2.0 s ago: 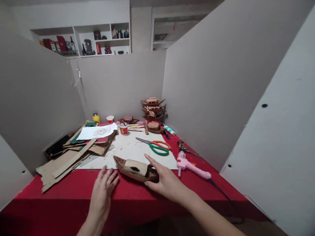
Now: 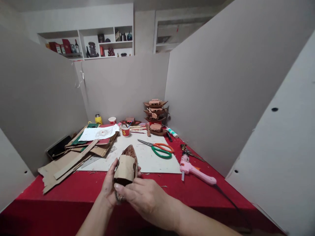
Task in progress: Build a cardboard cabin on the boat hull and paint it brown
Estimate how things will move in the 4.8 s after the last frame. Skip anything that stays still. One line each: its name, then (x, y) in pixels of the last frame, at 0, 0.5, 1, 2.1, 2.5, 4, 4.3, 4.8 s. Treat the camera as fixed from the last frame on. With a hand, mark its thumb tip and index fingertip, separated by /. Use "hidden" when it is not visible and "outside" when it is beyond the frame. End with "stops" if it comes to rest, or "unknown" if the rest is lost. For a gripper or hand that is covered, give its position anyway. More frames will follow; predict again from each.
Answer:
cardboard boat with curved cabin: (125, 172) (126, 187) (140, 197) (161, 226) (151, 204) (138, 162) (139, 161) (139, 160)
left hand: (120, 158)/(136, 164) (120, 162)/(140, 171) (131, 172)/(152, 182) (135, 193)/(150, 190) (145, 208)/(149, 189) (128, 165)/(127, 165) (131, 167)/(128, 168) (133, 162)/(130, 162)
right hand: (130, 197)/(115, 185) (162, 163)/(159, 156) (176, 166)/(176, 182) (170, 196)/(165, 197) (164, 185)/(159, 185) (144, 156)/(141, 156) (180, 150)/(177, 150) (204, 178)/(196, 166)

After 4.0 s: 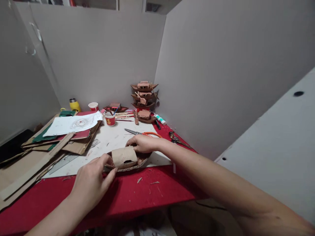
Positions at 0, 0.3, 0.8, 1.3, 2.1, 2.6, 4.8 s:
cardboard boat with curved cabin: (125, 160) (126, 158) (126, 159) (127, 158) (127, 154) (127, 153) (124, 157)
pink hot glue gun: (185, 160) (185, 160) (183, 159) (196, 167) (147, 157) (142, 161) hidden
left hand: (113, 168)/(111, 168) (117, 168)/(113, 168) (118, 163)/(114, 163) (116, 159)/(111, 162) (117, 159)/(114, 164) (118, 159)/(116, 164) (109, 168)/(112, 161)
right hand: (132, 150)/(127, 150) (172, 142)/(167, 141) (193, 167)/(184, 155) (190, 173)/(181, 176) (149, 168)/(153, 167) (144, 173)/(148, 173) (142, 148)/(138, 137)

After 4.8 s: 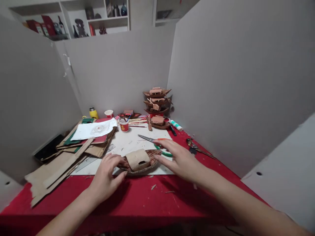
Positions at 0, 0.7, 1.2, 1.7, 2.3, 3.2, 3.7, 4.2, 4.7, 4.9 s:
cardboard boat with curved cabin: (138, 163) (139, 173) (132, 169) (132, 193) (135, 206) (128, 181) (119, 181) (131, 185) (134, 185) (135, 183)
left hand: (125, 171)/(128, 165) (135, 190)/(117, 158) (124, 172)/(113, 155) (116, 182)/(119, 167) (123, 187)/(128, 173) (111, 173)/(119, 162) (106, 187)/(98, 170) (124, 195)/(110, 172) (128, 194)/(122, 175) (128, 193)/(128, 180)

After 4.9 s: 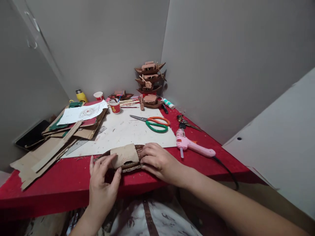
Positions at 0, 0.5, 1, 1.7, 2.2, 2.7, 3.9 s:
cardboard boat with curved cabin: (124, 159) (125, 157) (125, 158) (128, 157) (127, 151) (118, 146) (101, 161)
left hand: (118, 168)/(117, 156) (121, 169)/(120, 159) (121, 167)/(119, 154) (122, 164)/(119, 153) (119, 158)/(117, 147) (103, 144)/(96, 134) (82, 148)/(96, 142)
right hand: (141, 165)/(140, 167) (140, 163)/(140, 158) (138, 163)/(138, 157) (139, 161)/(132, 137) (141, 155)/(136, 129) (128, 154)/(131, 127) (149, 123)/(152, 123)

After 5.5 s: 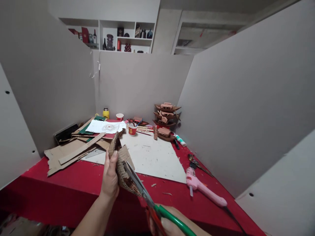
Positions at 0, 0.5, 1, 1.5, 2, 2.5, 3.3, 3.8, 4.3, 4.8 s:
cardboard boat with curved cabin: (124, 167) (121, 164) (115, 160) (129, 157) (143, 162) (144, 167) (146, 174) (146, 174) (142, 172) (123, 164)
scissors with green and orange handles: hidden hidden (154, 165) (162, 159) (162, 159) (162, 159) (162, 159) (162, 159) (162, 159) (159, 162)
left hand: (115, 150)/(114, 143) (109, 150)/(108, 145) (98, 146)/(110, 141) (116, 148)/(115, 141) (137, 160)/(127, 148) (135, 174)/(128, 159) (142, 178)/(138, 166) (144, 179)/(141, 168) (140, 178)/(136, 164) (123, 169)/(115, 153)

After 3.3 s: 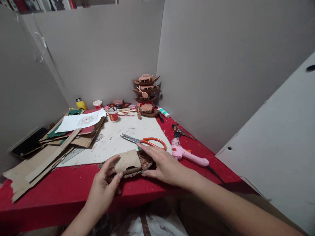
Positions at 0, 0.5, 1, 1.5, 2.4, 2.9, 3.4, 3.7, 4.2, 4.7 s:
cardboard boat with curved cabin: (128, 165) (128, 165) (123, 164) (95, 166) (80, 171) (81, 176) (85, 180) (86, 177) (89, 178) (95, 173)
scissors with green and orange handles: (142, 143) (142, 143) (142, 143) (142, 145) (136, 169) (135, 169) (143, 175) (139, 177) (143, 180) (144, 176)
left hand: (122, 172)/(119, 158) (125, 172)/(123, 160) (121, 173)/(116, 157) (92, 175)/(84, 156) (76, 181)/(71, 159) (77, 191)/(77, 164) (78, 195)/(80, 165) (78, 193)/(80, 166) (82, 191)/(83, 164) (87, 187)/(91, 160)
right hand: (144, 173)/(136, 144) (142, 171)/(136, 143) (144, 160)/(140, 138) (152, 153)/(149, 151) (140, 176)/(142, 168) (142, 172)/(141, 162) (151, 175)/(157, 172) (140, 189)/(154, 178) (146, 187)/(157, 182) (143, 185)/(156, 181)

